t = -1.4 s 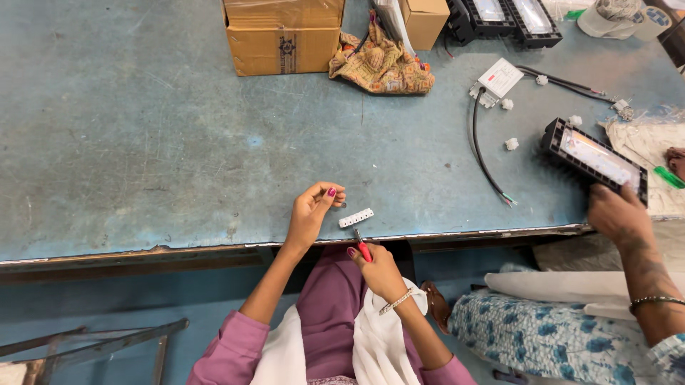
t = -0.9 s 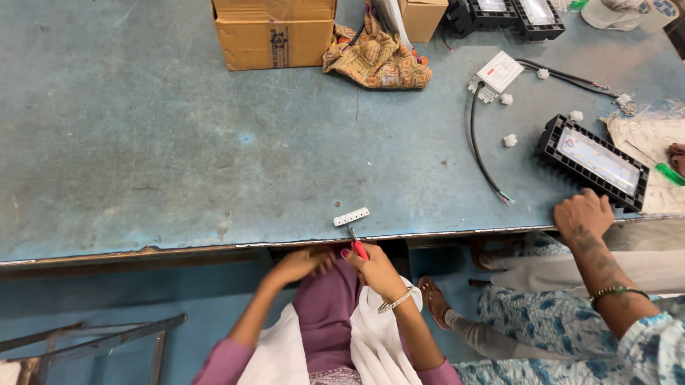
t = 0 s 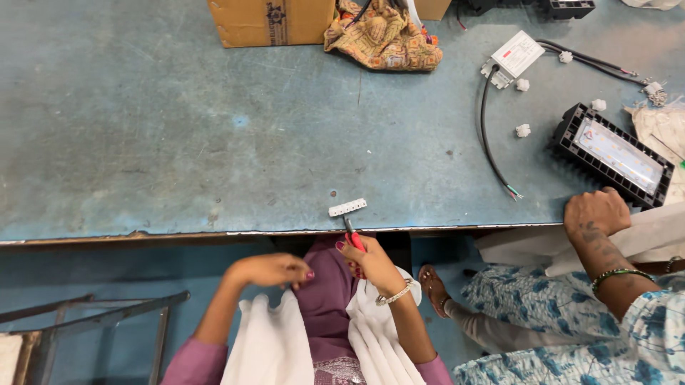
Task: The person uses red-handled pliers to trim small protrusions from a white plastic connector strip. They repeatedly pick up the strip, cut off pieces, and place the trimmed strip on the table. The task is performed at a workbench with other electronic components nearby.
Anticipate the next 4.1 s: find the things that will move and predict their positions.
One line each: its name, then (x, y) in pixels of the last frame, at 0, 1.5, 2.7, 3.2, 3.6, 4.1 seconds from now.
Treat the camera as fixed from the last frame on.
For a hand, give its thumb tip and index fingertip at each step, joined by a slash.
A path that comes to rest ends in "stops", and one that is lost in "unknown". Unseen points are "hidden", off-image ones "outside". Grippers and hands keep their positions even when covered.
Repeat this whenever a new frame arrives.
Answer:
red-handled pliers: (353, 237) (369, 236) stops
white plastic connector strip: (348, 207) (362, 202) stops
left hand: (307, 274)/(312, 277) (288, 244)/(281, 241) (316, 227)/(310, 221) (324, 211)/(315, 193) (318, 219)/(312, 205) (338, 210)/(329, 192)
right hand: (340, 246)/(347, 255) (355, 243)/(357, 251) stops

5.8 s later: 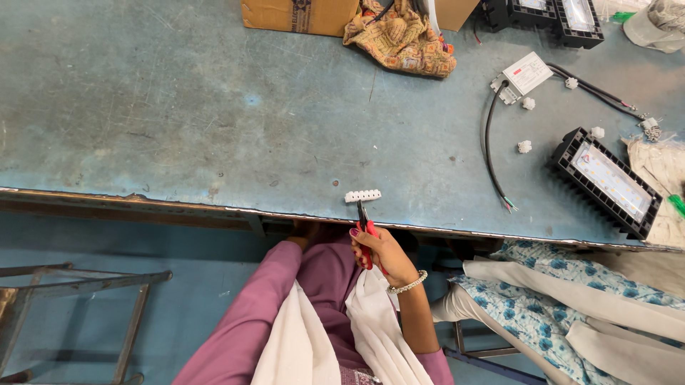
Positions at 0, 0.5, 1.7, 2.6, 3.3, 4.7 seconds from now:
red-handled pliers: (366, 227) (365, 229) (405, 237) (371, 234) (372, 235) (421, 175)
white plastic connector strip: (363, 196) (361, 197) (353, 184) (361, 203) (366, 207) (387, 191)
left hand: (332, 200)/(324, 182) (316, 237)/(311, 232) (352, 175)/(349, 175) (356, 202)/(357, 197) (361, 209)/(363, 200) (436, 238)/(462, 189)
right hand: (355, 231)/(356, 244) (353, 233)/(356, 246) (388, 243)/(396, 253) (364, 242)/(356, 245) (368, 243)/(359, 249) (382, 196)/(387, 183)

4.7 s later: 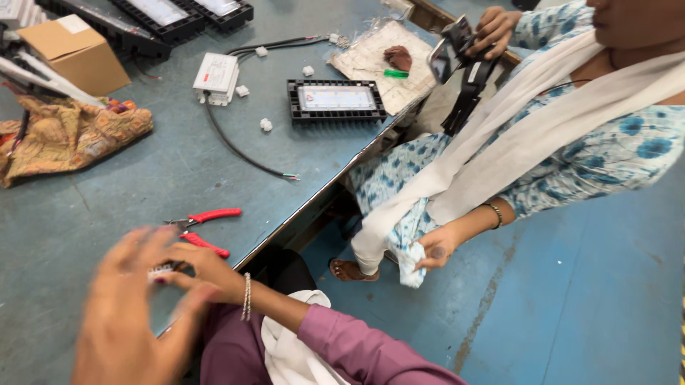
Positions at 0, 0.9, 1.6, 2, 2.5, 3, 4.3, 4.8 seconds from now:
white plastic connector strip: (161, 272) (122, 302) (127, 282) (139, 253) (116, 240) (93, 256) (93, 262) (99, 263)
left hand: (191, 286)/(156, 238) (276, 258)/(275, 211) (131, 279)/(138, 276) (136, 260)/(143, 261) (106, 247)/(116, 236) (85, 265)/(89, 253) (91, 264)/(100, 254) (98, 264)/(106, 258)
right hand: (160, 280)/(154, 267) (139, 304)/(133, 294) (139, 285)/(135, 274) (153, 255)/(155, 242) (136, 242)/(135, 232) (117, 258)/(113, 251) (104, 261)/(104, 253) (105, 257)/(104, 258)

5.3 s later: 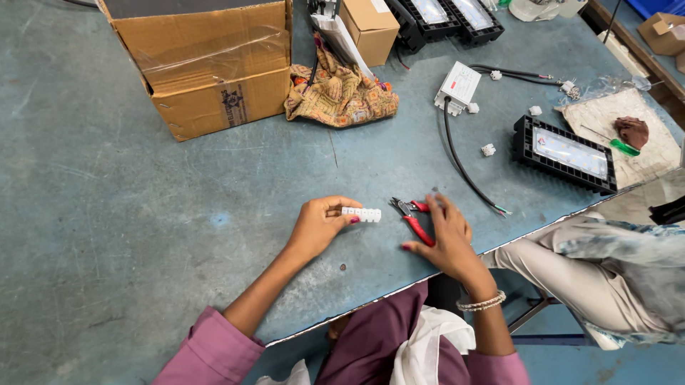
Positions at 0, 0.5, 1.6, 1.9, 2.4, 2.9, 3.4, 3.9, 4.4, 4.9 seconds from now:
red-handled pliers: (413, 216) (412, 229) (379, 238) (380, 238) (379, 234) (376, 223) (395, 221) (400, 216) (384, 230) (359, 231)
white plastic connector strip: (362, 215) (359, 205) (361, 202) (359, 204) (357, 204) (353, 197) (353, 197) (364, 214) (354, 204) (339, 193)
left hand: (351, 218)/(360, 208) (352, 212)/(356, 200) (355, 210)/(357, 198) (354, 213)/(357, 199) (350, 214)/(357, 200) (345, 206)/(349, 193) (346, 201)/(351, 191) (356, 217)/(362, 204) (342, 202)/(346, 200) (330, 190)/(332, 192)
right hand: (405, 241)/(430, 193) (409, 250)/(406, 231) (381, 264)/(363, 255) (380, 261)/(366, 259) (369, 236)/(373, 257) (366, 233)/(380, 243) (378, 225)/(376, 232) (382, 221)/(374, 217) (369, 236)/(360, 237) (351, 239)/(342, 244)

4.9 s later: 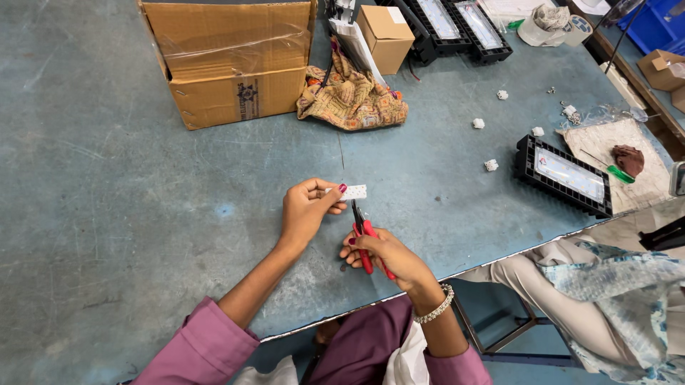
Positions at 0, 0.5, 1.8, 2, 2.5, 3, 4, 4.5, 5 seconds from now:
red-handled pliers: (364, 231) (370, 227) (401, 204) (389, 214) (373, 260) (370, 265) (370, 263) (366, 267) (366, 253)
white plastic connector strip: (348, 192) (354, 193) (352, 201) (354, 216) (343, 233) (345, 237) (348, 242) (345, 242) (344, 230)
left hand: (339, 189)/(340, 191) (348, 196)/(352, 188) (348, 200)/(343, 206) (355, 212)/(342, 218) (357, 224)/(343, 229) (363, 231)/(343, 236) (369, 234)/(346, 238) (365, 235)/(340, 236) (359, 218)/(340, 227)
right hand: (356, 239)/(346, 243) (360, 231)/(356, 242) (387, 210)/(382, 209) (372, 223)/(368, 219) (381, 280)/(368, 278) (378, 284)/(368, 281) (370, 279)/(378, 281) (361, 275)/(383, 281) (375, 259)/(379, 248)

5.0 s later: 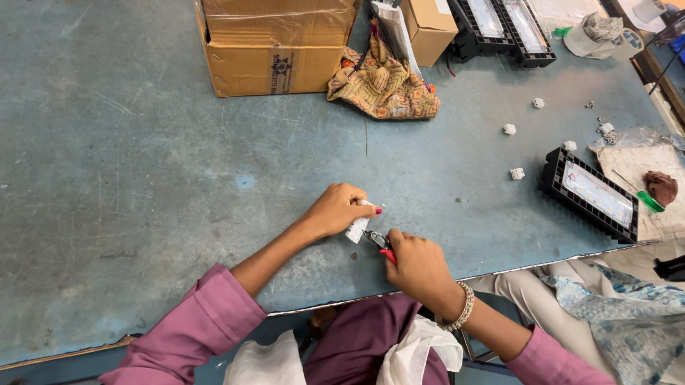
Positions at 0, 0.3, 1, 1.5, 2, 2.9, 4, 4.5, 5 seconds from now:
red-handled pliers: (384, 247) (388, 230) (447, 222) stops
white plastic connector strip: (361, 221) (360, 206) (378, 195) (375, 190) (370, 174) (382, 198) (389, 200) (364, 195) (366, 183)
small white connector piece: hidden hidden hidden hidden hidden hidden hidden (397, 223) (503, 170)
left hand: (378, 212)/(357, 218) (371, 193)/(359, 204) (374, 190)/(373, 189) (369, 189)/(367, 182) (360, 168)/(364, 169) (375, 201)/(378, 193) (377, 196)/(386, 191) (360, 182)/(363, 194) (357, 179)/(361, 181)
right hand: (388, 255)/(394, 245) (391, 237)/(399, 227) (390, 206)/(387, 195) (384, 198)/(388, 193) (383, 180)/(385, 175) (401, 206)/(397, 199) (405, 210)/(400, 204) (406, 226)/(407, 219) (483, 188)/(508, 171)

